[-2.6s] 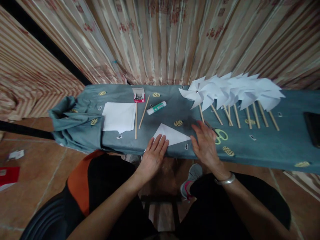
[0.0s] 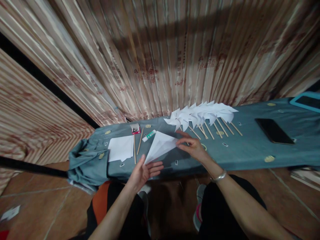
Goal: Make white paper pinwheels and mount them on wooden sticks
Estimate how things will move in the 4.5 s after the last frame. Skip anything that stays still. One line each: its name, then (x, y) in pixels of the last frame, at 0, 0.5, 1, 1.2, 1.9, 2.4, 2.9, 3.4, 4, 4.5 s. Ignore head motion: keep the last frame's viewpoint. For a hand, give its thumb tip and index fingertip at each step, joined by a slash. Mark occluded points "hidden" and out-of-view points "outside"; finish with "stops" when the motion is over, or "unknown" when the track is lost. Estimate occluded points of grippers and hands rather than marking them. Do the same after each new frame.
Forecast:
square white paper sheet: (161, 145) (163, 147) (164, 146) (158, 142) (150, 133) (142, 123) (153, 126) (157, 127) stops
green-handled scissors: (201, 146) (201, 146) (201, 146) (195, 146) (202, 153) (173, 141) (176, 152) stops
left hand: (146, 153)/(158, 159) (156, 150)/(156, 147) (155, 149)/(156, 149) (150, 146)/(150, 147) (140, 135)/(139, 133) (136, 128)/(135, 128) (147, 130)/(145, 129) (150, 131)/(148, 130) stops
right hand: (177, 145)/(176, 145) (174, 143)/(175, 139) (175, 145)/(175, 145) (194, 145)/(193, 144) (198, 153)/(196, 147) (171, 144)/(169, 141) (175, 156)/(169, 151) stops

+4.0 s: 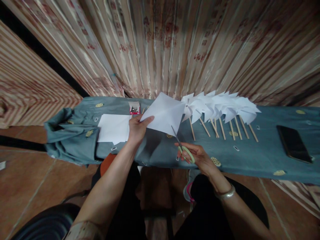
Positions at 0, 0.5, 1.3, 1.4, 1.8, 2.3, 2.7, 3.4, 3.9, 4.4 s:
square white paper sheet: (165, 114) (165, 115) (167, 117) (168, 118) (170, 120) (171, 121) (171, 120) (172, 120) (171, 121) (166, 117)
green-handled scissors: (181, 145) (181, 145) (181, 144) (182, 145) (182, 144) (182, 143) (182, 144) (183, 144) (182, 144) (186, 150)
left hand: (155, 117)/(152, 117) (155, 117)/(152, 117) (158, 120)/(156, 118) (159, 121)/(157, 119) (160, 122)/(157, 119) (162, 123)/(159, 121) (162, 123)/(159, 121) (163, 124)/(160, 121) (163, 124)/(160, 121) (158, 121)/(155, 120)
right hand: (181, 153)/(174, 145) (180, 152)/(174, 145) (179, 151)/(174, 144) (179, 150)/(174, 145) (179, 150)/(175, 145) (179, 149)/(176, 149) (179, 149)/(176, 148) (180, 148)/(177, 148) (179, 149)/(178, 150) (187, 160)/(181, 155)

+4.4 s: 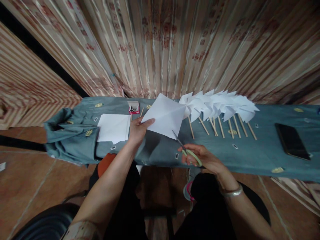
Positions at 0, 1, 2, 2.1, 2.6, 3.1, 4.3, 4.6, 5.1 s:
square white paper sheet: (165, 116) (177, 136) (167, 121) (165, 121) (151, 112) (157, 114) (158, 115) stops
green-handled scissors: (185, 148) (198, 136) (191, 127) (188, 129) (167, 157) (169, 153) stops
right hand: (185, 157)/(180, 153) (189, 138)/(193, 130) (179, 130)/(182, 127) (177, 133)/(180, 128) (161, 165)/(160, 158) (164, 160)/(162, 156) stops

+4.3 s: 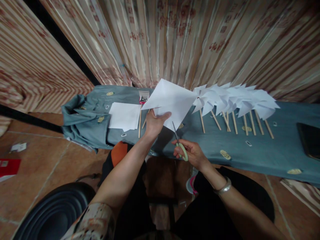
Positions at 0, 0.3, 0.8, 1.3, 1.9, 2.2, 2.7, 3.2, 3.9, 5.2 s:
square white paper sheet: (170, 104) (170, 104) (171, 106) (171, 105) (174, 107) (174, 109) (177, 109) (179, 112) (179, 113) (170, 105)
green-handled scissors: (179, 142) (179, 142) (180, 141) (180, 141) (181, 140) (181, 140) (183, 139) (185, 139) (184, 139) (195, 145)
left hand: (171, 113)/(164, 108) (170, 113)/(164, 109) (173, 114)/(167, 111) (171, 115)/(169, 113) (175, 118)/(171, 115) (175, 119)/(171, 115) (177, 122)/(173, 117) (178, 123)/(174, 119) (179, 124)/(175, 121) (170, 116)/(165, 112)
right hand: (173, 149)/(172, 145) (172, 150)/(172, 145) (173, 148)/(172, 144) (174, 148)/(173, 144) (174, 146)/(173, 142) (175, 146)/(174, 142) (176, 145)/(175, 142) (177, 144)/(176, 144) (177, 143)/(177, 144) (195, 151)/(188, 149)

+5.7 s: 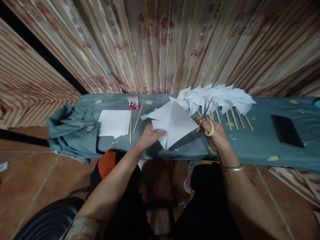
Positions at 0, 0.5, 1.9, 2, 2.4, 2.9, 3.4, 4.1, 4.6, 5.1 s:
square white paper sheet: (171, 123) (177, 128) (160, 108) (160, 108) (161, 107) (159, 107) (159, 107) (164, 111) (167, 113) (167, 113)
green-handled scissors: (206, 119) (198, 123) (178, 142) (178, 142) stops
left hand: (166, 133)/(165, 129) (169, 129)/(169, 127) (152, 110)/(152, 109) (153, 110)/(153, 109) (153, 111)/(153, 109) (152, 112)/(152, 108) (151, 112)/(152, 108) (155, 114)/(158, 111) (159, 116)/(160, 113) (159, 117)/(161, 114)
right hand: (201, 121)/(197, 120) (189, 129)/(192, 126) (173, 148)/(170, 148) (173, 148)/(170, 148) (173, 146)/(170, 148) (172, 147)/(170, 148) (171, 149)/(171, 148) stops

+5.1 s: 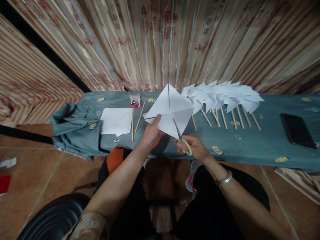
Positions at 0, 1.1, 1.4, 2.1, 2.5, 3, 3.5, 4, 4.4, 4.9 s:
square white paper sheet: (170, 111) (171, 113) (170, 113) (165, 112) (176, 128) (178, 130) (173, 115) (160, 108) (161, 106) (164, 107)
green-handled scissors: (181, 139) (182, 139) (181, 139) (203, 132) (202, 124) (203, 124) (195, 119) (183, 133) (172, 147) (173, 144)
left hand: (161, 115)/(164, 111) (162, 115)/(165, 114) (162, 116)/(164, 115) (155, 113)/(156, 109) (171, 123)/(170, 123) (170, 120)/(171, 121) (179, 126)/(173, 119) (164, 117)/(159, 113) (164, 115)/(159, 112) (167, 116)/(162, 114)
right hand: (174, 146)/(176, 146) (174, 145)/(181, 148) (173, 144)/(180, 148) (196, 134)/(192, 132) (191, 131)/(194, 123) (192, 130)/(195, 124) (184, 119)/(187, 117) (174, 133)/(172, 134) (165, 150)/(163, 150) (166, 147)/(165, 149)

